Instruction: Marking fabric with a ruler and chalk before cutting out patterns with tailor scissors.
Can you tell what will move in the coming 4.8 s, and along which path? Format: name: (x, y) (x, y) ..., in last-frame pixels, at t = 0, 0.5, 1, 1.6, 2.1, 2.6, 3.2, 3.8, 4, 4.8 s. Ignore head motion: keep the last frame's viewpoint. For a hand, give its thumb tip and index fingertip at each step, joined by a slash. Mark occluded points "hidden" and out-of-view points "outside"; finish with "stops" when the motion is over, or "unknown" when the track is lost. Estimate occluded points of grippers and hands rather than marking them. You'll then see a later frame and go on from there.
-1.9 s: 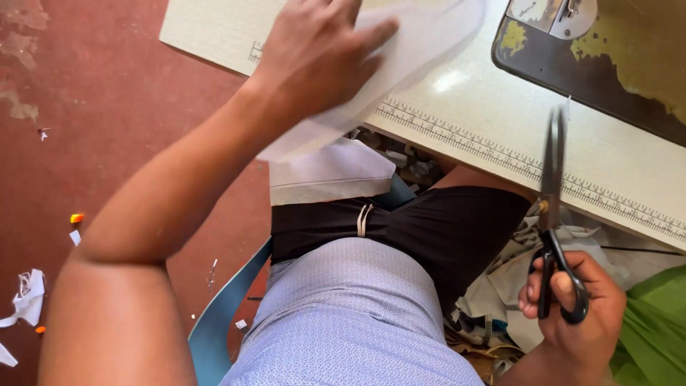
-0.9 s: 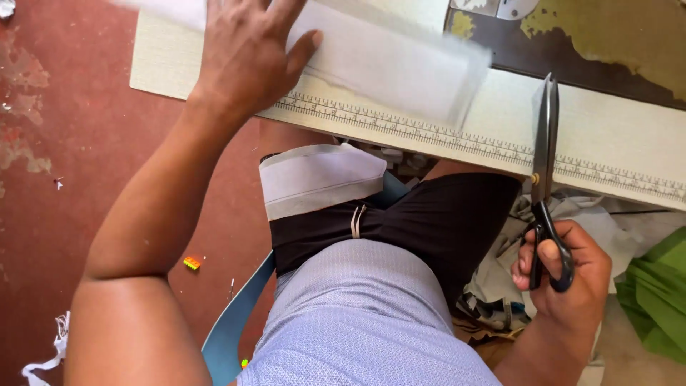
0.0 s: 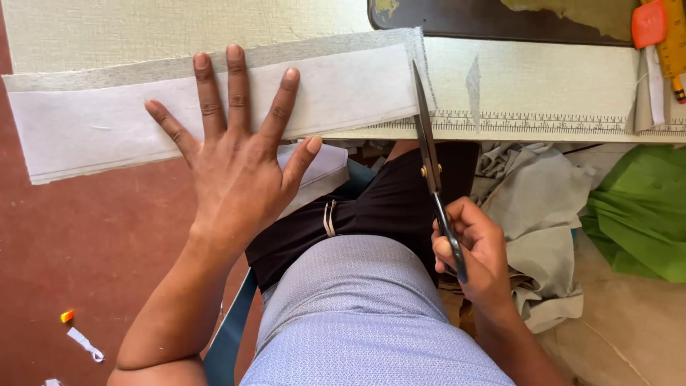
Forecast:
black tailor scissors: (432, 174) (432, 171) (433, 170) (432, 166) (430, 147) (431, 144) (494, 173) (473, 199) (458, 213) (422, 188)
long white fabric strip with interfacing: (220, 107) (223, 102) (224, 107) (225, 109) (224, 110) (224, 114) (292, 59) (307, 40) (314, 47) (326, 82)
left hand: (325, 140)/(297, 66) (327, 139)/(302, 69) (329, 145)/(306, 74) (332, 151)/(308, 79) (337, 159)/(311, 85) (334, 160)/(311, 87) (366, 158)/(389, 103) (308, 77)/outside (331, 103)/(297, 20) (328, 112)/(293, 35)
right hand: (439, 240)/(437, 233) (432, 237)/(437, 236) (439, 237)/(437, 234) (430, 233)/(436, 234) (424, 212)/(436, 217) (424, 206)/(440, 210) (485, 245)/(490, 226) (510, 269)/(491, 256) (509, 274)/(477, 270) (438, 259)/(436, 239)

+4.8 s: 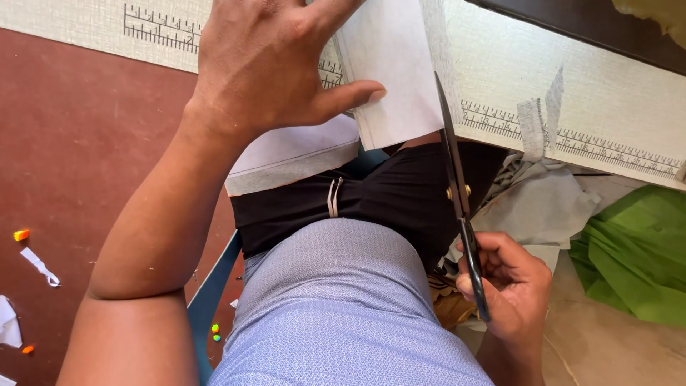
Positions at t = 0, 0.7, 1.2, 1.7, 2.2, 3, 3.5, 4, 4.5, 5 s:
black tailor scissors: (459, 195) (451, 181) (447, 167) (442, 160) (441, 148) (446, 136) (447, 151) (448, 159) (445, 148) (446, 150)
long white fabric strip with interfacing: (388, 48) outside outside outside outside outside outside outside outside outside
left hand: (378, 85)/outside (409, 88)/outside (410, 97)/outside (411, 105)/outside (411, 112)/outside (385, 24)/outside (406, 102)/(404, 5) (414, 103)/(406, 9) (421, 90)/outside (423, 107)/(416, 3)
right hand: (462, 276)/(459, 251) (442, 260)/(460, 242) (434, 248)/(458, 232) (432, 242)/(460, 232) (430, 233)/(453, 217) (432, 217)/(457, 219) (430, 228)/(470, 230) (437, 238)/(459, 229) (428, 228)/(465, 222) (429, 229)/(468, 224)

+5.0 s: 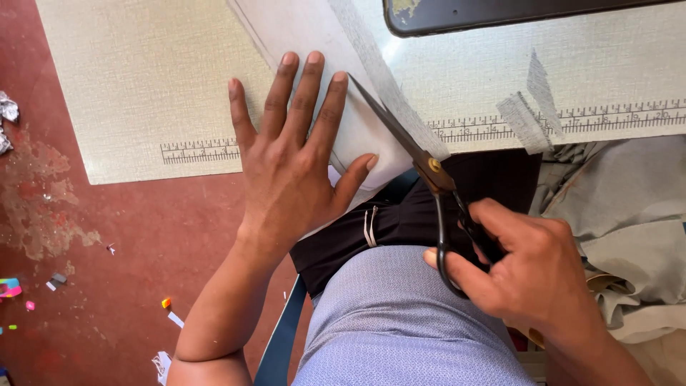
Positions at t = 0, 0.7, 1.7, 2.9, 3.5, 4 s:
black tailor scissors: (433, 173) (427, 164) (426, 157) (436, 174) (433, 171) (428, 167)
long white fabric strip with interfacing: (327, 59) (332, 56) (330, 69) (324, 87) (331, 94) (328, 92)
left hand: (379, 151)/(343, 71) (361, 130)/(326, 47) (341, 98)/(313, 22) (360, 138)/(323, 63) (361, 127)/(327, 83) (375, 151)/(341, 100)
right hand: (437, 254)/(477, 240) (427, 246)/(477, 235) (427, 239)/(482, 240) (434, 255)/(491, 257) (428, 250)/(490, 250) (425, 248)/(487, 243)

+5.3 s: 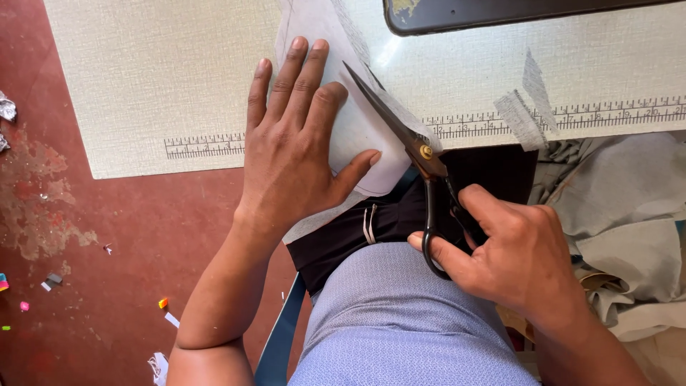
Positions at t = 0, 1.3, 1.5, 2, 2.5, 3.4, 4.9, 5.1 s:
black tailor scissors: (426, 159) (421, 154) (423, 155) (420, 150) (421, 149) (418, 145) (410, 143) (412, 145)
long white fabric strip with interfacing: (348, 96) (352, 104) (355, 105) (359, 109) (355, 105) (348, 104) (344, 115) (345, 113)
left hand: (383, 148)/(341, 96) (377, 146)/(346, 92) (378, 147)/(347, 93) (384, 152)/(354, 99) (382, 152)/(353, 105) (372, 159)/(358, 126) (337, 158)/(360, 131) (339, 159)/(361, 131)
right hand: (420, 238)/(481, 231) (413, 231)/(472, 225) (416, 232)/(478, 232) (411, 228)/(472, 221) (415, 230)/(479, 231) (411, 226)/(466, 221) (420, 221)/(433, 217) (418, 220)/(432, 217)

